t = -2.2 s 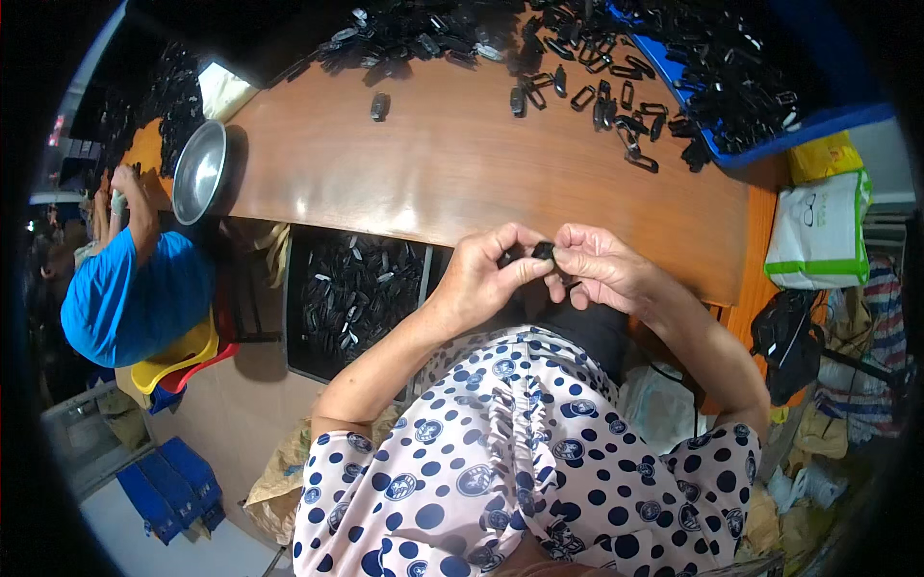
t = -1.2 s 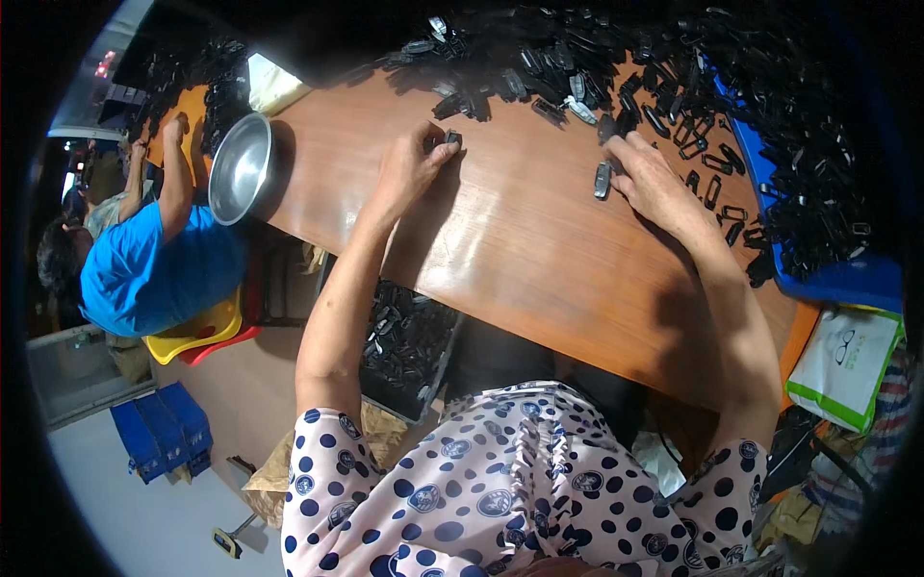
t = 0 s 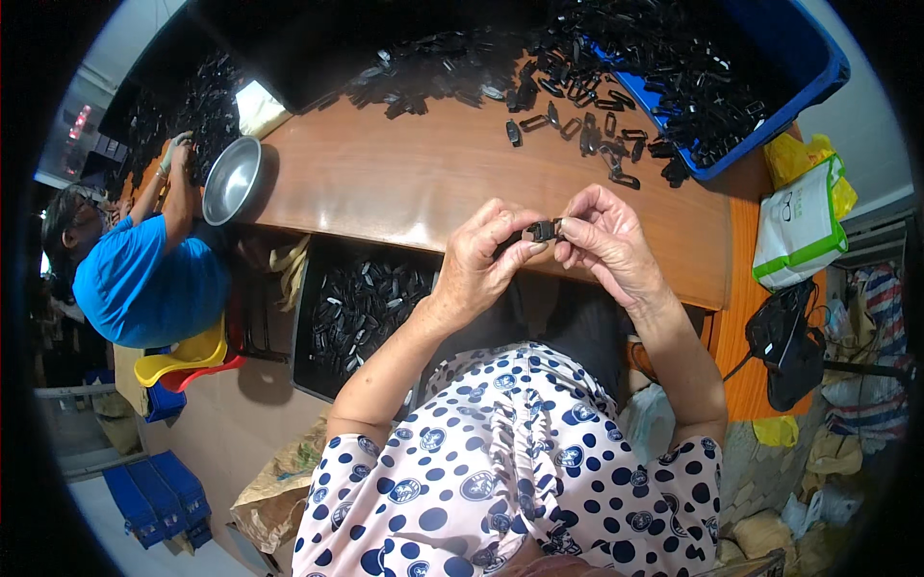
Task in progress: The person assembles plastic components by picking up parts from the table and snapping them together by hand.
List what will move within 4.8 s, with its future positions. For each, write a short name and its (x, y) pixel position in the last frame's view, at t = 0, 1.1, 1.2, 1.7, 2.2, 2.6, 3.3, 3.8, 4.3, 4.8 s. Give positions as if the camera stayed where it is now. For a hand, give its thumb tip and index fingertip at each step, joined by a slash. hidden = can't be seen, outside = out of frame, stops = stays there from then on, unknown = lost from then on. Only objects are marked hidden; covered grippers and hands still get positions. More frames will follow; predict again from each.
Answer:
black plastic clip insert: (539, 231) (492, 270) (489, 267) (424, 286) hidden hidden hidden hidden hidden hidden
black plastic clip frame: (559, 229) (515, 281) (509, 278) (433, 293) hidden hidden hidden hidden hidden hidden
black plastic clip insert: (513, 133) (513, 133) (513, 133) (513, 133) (513, 133) (510, 138) (538, 213) (552, 246) (547, 260) (532, 172)
black plastic clip frame: (625, 180) (625, 180) (625, 180) (625, 180) (622, 181) (625, 184) (565, 216) (565, 251) (560, 265) (540, 184)
left hand: (535, 246)/(539, 217) (502, 283)/(506, 271) (498, 280)/(505, 266) (440, 300)/(449, 288) (454, 186)/(467, 167) (492, 144)/(503, 137) (536, 229)/(540, 205) (547, 259)/(551, 236) (549, 271)/(550, 250) (537, 173)/(545, 173)
right hand: (570, 222)/(573, 212) (514, 266)/(512, 281) (502, 263)/(497, 270) (437, 306)/(434, 319) (625, 198)/(631, 182) (626, 185)/(631, 171) (563, 223)/(563, 214) (575, 246)/(571, 247) (562, 262)/(563, 263) (544, 184)/(522, 200)

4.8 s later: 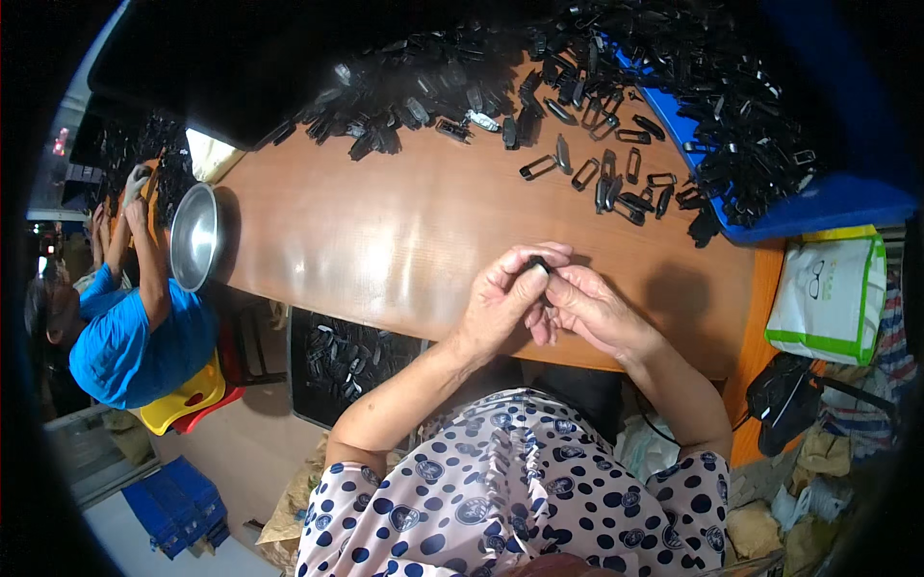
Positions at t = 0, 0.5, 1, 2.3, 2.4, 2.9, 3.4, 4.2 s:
black plastic clip frame: (539, 167) (520, 167) (586, 249) (582, 333) (575, 333) (577, 331) hidden hidden
black plastic clip insert: (510, 133) (519, 155) (526, 172) (572, 352) (568, 349) (564, 329) (462, 190) (485, 277)
black plastic clip frame: (585, 175) (585, 175) (585, 175) (585, 175) (585, 175) (585, 175) (585, 175) (575, 231)
black plastic clip insert: hidden hidden hidden (484, 156) (484, 156) (484, 156) (484, 156) (523, 218)
left hand: (542, 274)/(551, 264) (495, 139)/(513, 114) (505, 169)/(505, 158) (566, 334)/(569, 314) (559, 336)/(564, 317) (568, 337)/(571, 307) (479, 195)/(482, 199) (516, 207)/(527, 212)
right hand: (550, 280)/(522, 287) (542, 178)/(519, 164) (579, 253)/(584, 244) (593, 331)/(590, 321) (585, 332)/(585, 324) (586, 319)/(540, 309) (554, 246)/(552, 225) (582, 233)/(587, 224)

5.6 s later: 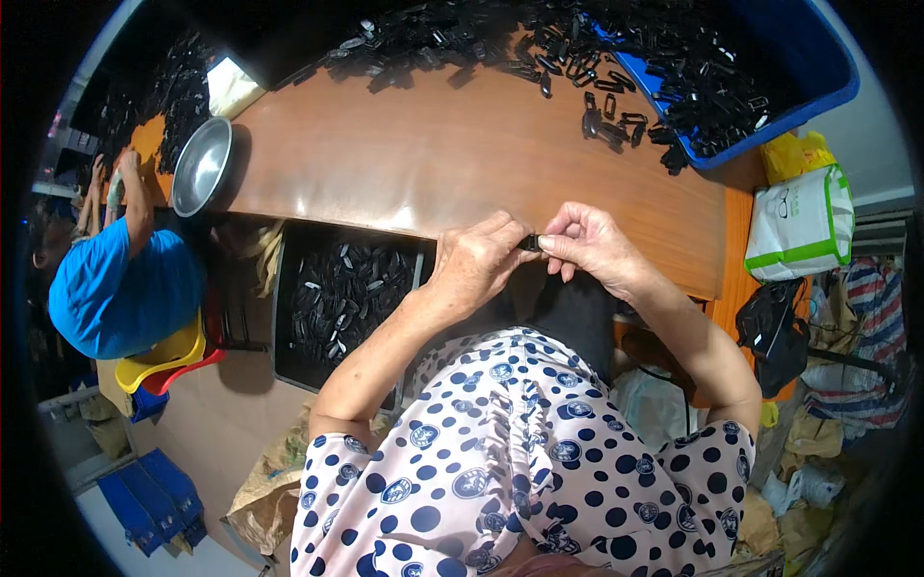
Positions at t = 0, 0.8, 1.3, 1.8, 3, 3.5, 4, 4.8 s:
black plastic clip insert: hidden hidden hidden hidden hidden (553, 106) (553, 206) (542, 270)
black plastic clip frame: hidden hidden hidden hidden hidden (607, 153) (575, 209) (555, 273)
bunch of black plastic inserts: hidden hidden hidden (542, 49) (494, 107) stops
bunch of black plastic frames: hidden (595, 61) (601, 62) (590, 76) (630, 144) stops
left hand: (525, 255)/(525, 233) (417, 301)/(407, 281) (534, 78)/(545, 64) (558, 43)/(558, 35) (558, 69)/(564, 62) (564, 119)/(559, 95) (547, 220)/(556, 194) (543, 283)/(541, 262)
right hand: (543, 243)/(547, 238) (463, 264)/(465, 235) (563, 96)/(566, 64) (561, 68)/(574, 37) (558, 130)/(548, 113) (614, 142)/(600, 124) (588, 210)/(582, 200) (558, 267)/(556, 267)

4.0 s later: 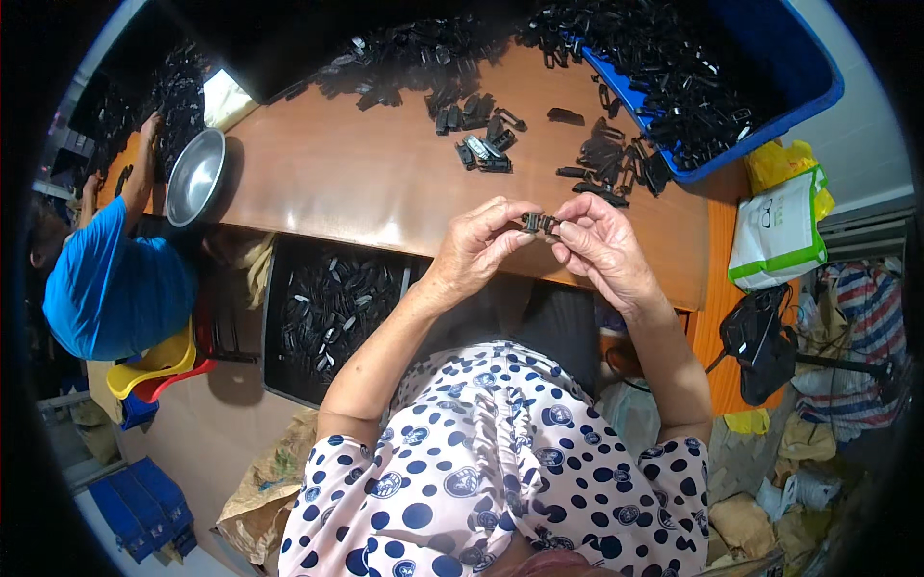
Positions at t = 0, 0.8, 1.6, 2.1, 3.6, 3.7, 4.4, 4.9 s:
black plastic clip insert: (531, 222) (522, 284) (514, 212) (521, 191) hidden hidden hidden hidden
black plastic clip frame: (553, 225) (534, 287) (520, 217) (527, 195) hidden hidden hidden hidden
black plastic clip insert: (495, 166) (495, 166) (495, 166) (495, 166) (491, 214) (493, 216) (520, 239) (517, 246)
black plastic clip frame: hidden (599, 203) (599, 203) (599, 203) (534, 194) (532, 193) (534, 242) (531, 255)
left hand: (526, 236)/(535, 211) (523, 297)/(521, 277) (519, 206)/(536, 215) (522, 182)/(539, 185) (508, 224)/(508, 204) (509, 226)/(509, 208) (519, 252)/(517, 232) (522, 257)/(518, 240)
right hand: (565, 226)/(560, 216) (537, 281)/(536, 281) (523, 220)/(502, 242) (528, 202)/(512, 223) (531, 185)/(522, 173) (531, 194)/(524, 181) (541, 236)/(537, 235) (533, 245)/(537, 248)

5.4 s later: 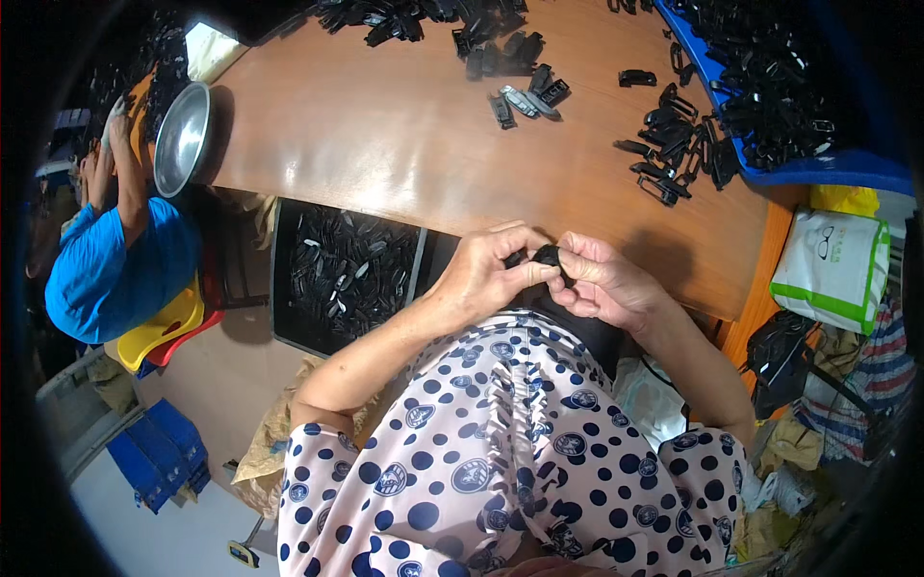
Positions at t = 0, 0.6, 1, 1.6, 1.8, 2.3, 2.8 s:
black plastic clip insert: (544, 255) (456, 295) hidden hidden hidden hidden hidden
black plastic clip frame: (562, 268) (466, 294) hidden hidden hidden hidden hidden
black plastic clip insert: (502, 110) (502, 110) (502, 110) (491, 108) (489, 135) (543, 220) (560, 271)
black plastic clip frame: hidden hidden hidden (669, 165) (654, 142) (573, 236) (577, 276)
left hand: (556, 279)/(550, 262) (466, 306)/(485, 288) (388, 250)/(382, 226) (479, 119)/(484, 100) (490, 148)/(492, 124) (548, 240)/(547, 210) (554, 282)/(558, 257)
right hand: (558, 255)/(557, 263) (467, 306)/(454, 313) (629, 224)/(634, 199) (668, 170)/(665, 158) (661, 152)/(655, 135) (591, 236)/(582, 225) (584, 274)/(582, 263)

